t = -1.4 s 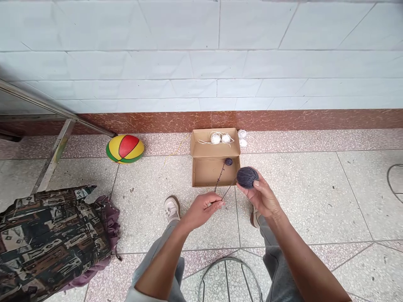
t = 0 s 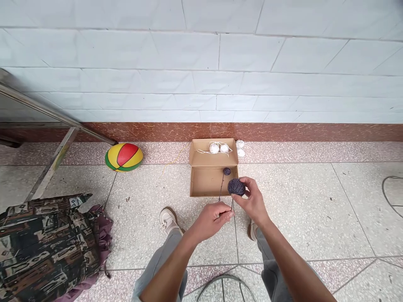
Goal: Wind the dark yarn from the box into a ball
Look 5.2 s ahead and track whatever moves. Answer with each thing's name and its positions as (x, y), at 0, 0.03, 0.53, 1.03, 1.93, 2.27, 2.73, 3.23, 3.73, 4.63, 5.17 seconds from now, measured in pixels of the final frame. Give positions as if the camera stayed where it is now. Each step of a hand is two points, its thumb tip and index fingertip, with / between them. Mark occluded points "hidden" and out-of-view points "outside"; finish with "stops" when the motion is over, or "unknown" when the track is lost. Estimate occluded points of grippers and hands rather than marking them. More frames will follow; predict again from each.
large dark yarn ball: (236, 187) (235, 189) (229, 213) (242, 183) (230, 214) (238, 190) (234, 201) (237, 196) (235, 200) (236, 192) (228, 221)
left hand: (233, 213)/(229, 224) (232, 212)/(228, 223) (223, 198)/(223, 204) unknown
right hand: (233, 194)/(239, 182) (233, 196)/(238, 184) (235, 220)/(229, 203) (246, 186)/(244, 175) (238, 225)/(229, 203) (238, 198)/(245, 187) (240, 211)/(230, 196) (240, 206)/(242, 191) (239, 209)/(230, 194) (233, 201)/(238, 187) (233, 231)/(225, 210)

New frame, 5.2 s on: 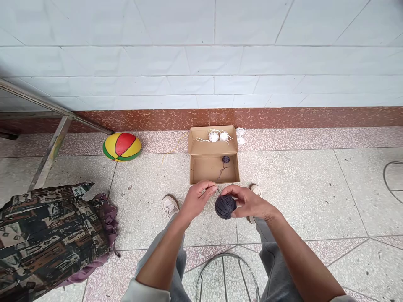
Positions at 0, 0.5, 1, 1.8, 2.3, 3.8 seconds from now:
large dark yarn ball: (225, 206) (239, 175) (225, 204) (233, 184) (230, 194) (232, 187)
left hand: (216, 187)/(217, 192) (229, 200)/(226, 209) (219, 191)/(219, 198) (228, 203)/(224, 211) (220, 191)/(221, 197) (224, 197)/(222, 204)
right hand: (230, 216)/(222, 196) (238, 181)/(241, 166) (231, 213)/(222, 195) (233, 192)/(231, 177) (237, 199)/(231, 185) (231, 194)/(231, 180)

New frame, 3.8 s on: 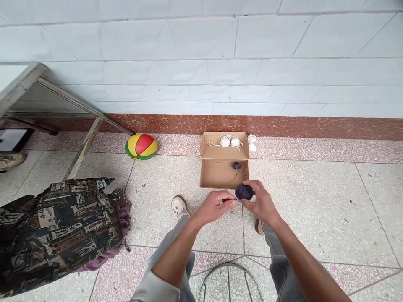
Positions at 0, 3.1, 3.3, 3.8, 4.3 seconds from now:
large dark yarn ball: (244, 192) (213, 171) (220, 181) (258, 197) (254, 170)
left hand: (236, 201)/(233, 208) (215, 178)/(215, 167) (221, 192)/(224, 177) (251, 202)/(249, 187) (246, 195)/(242, 202)
right hand: (243, 199)/(243, 185) (219, 172)/(218, 174) (220, 177)/(215, 170) (264, 201)/(253, 184) (248, 177)/(253, 164)

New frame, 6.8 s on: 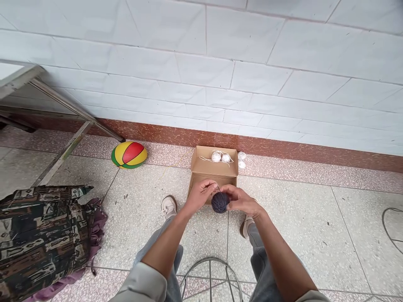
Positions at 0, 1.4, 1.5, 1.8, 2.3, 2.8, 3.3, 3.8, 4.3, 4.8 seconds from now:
large dark yarn ball: (220, 202) (230, 189) (233, 181) (240, 174) (221, 203) (234, 179) (230, 183) (225, 196) (235, 178) (221, 199)
left hand: (217, 184)/(217, 191) (219, 188)/(219, 193) (221, 189)/(220, 195) (225, 195)/(225, 202) (218, 187)/(217, 194) (222, 191)/(222, 198) (224, 196)/(223, 202) (218, 187)/(217, 193) (227, 198)/(226, 205) (216, 188)/(215, 194)
right hand: (226, 209)/(219, 193) (236, 195)/(231, 181) (239, 187)/(236, 174) (240, 177)/(244, 170) (227, 211)/(220, 196) (238, 184)/(238, 172) (229, 191)/(229, 178) (231, 205)/(227, 186) (232, 183)/(239, 174) (224, 209)/(218, 193)

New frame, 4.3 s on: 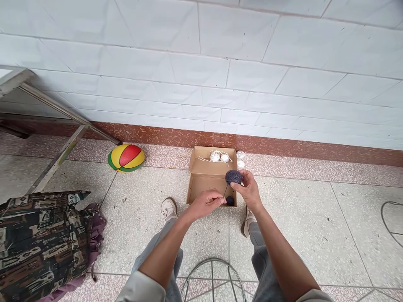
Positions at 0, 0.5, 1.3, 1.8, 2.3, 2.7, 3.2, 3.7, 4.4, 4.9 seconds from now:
large dark yarn ball: (234, 178) (220, 200) (229, 179) (220, 200) (231, 181) (225, 188) (227, 188) (231, 181) (228, 188) (229, 185)
left hand: (226, 199)/(225, 206) (215, 189)/(214, 195) (225, 200)/(224, 207) (214, 188)/(214, 194) (222, 195)/(222, 202) (220, 195)/(219, 201) (218, 188)/(219, 194) (225, 198)/(223, 207) (219, 190)/(220, 195) (224, 198)/(223, 205)
right hand: (231, 183)/(238, 174) (224, 210)/(218, 194) (226, 185)/(232, 176) (223, 208)/(218, 193) (229, 187)/(232, 175) (221, 194)/(223, 182) (234, 190)/(229, 180) (229, 185)/(235, 177) (233, 195)/(228, 178) (227, 193)/(228, 180)

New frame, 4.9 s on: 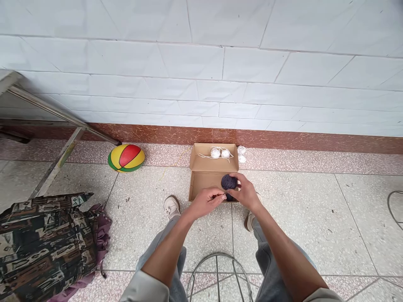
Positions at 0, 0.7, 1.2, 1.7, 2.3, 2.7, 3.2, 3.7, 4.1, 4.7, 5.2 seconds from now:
large dark yarn ball: (229, 182) (233, 180) (228, 186) (230, 186) (227, 188) (224, 193) (231, 178) (224, 193) (229, 184) (227, 187) (232, 181)
left hand: (225, 196)/(224, 203) (222, 190)/(222, 197) (221, 191)/(221, 196) (220, 187)/(222, 192) (223, 192)/(223, 198) (218, 183)/(219, 188) (225, 193)/(226, 199) (219, 187)/(220, 192) (220, 187)/(222, 190) (221, 190)/(221, 195) (223, 190)/(225, 195)
right hand: (228, 190)/(228, 177) (236, 186)/(232, 171) (225, 193)/(226, 179) (236, 192)/(229, 175) (225, 194)/(227, 183) (230, 194)/(222, 183) (233, 182)/(235, 172) (226, 202)/(222, 186) (234, 189)/(230, 174) (224, 194)/(226, 182) (236, 182)/(233, 173)

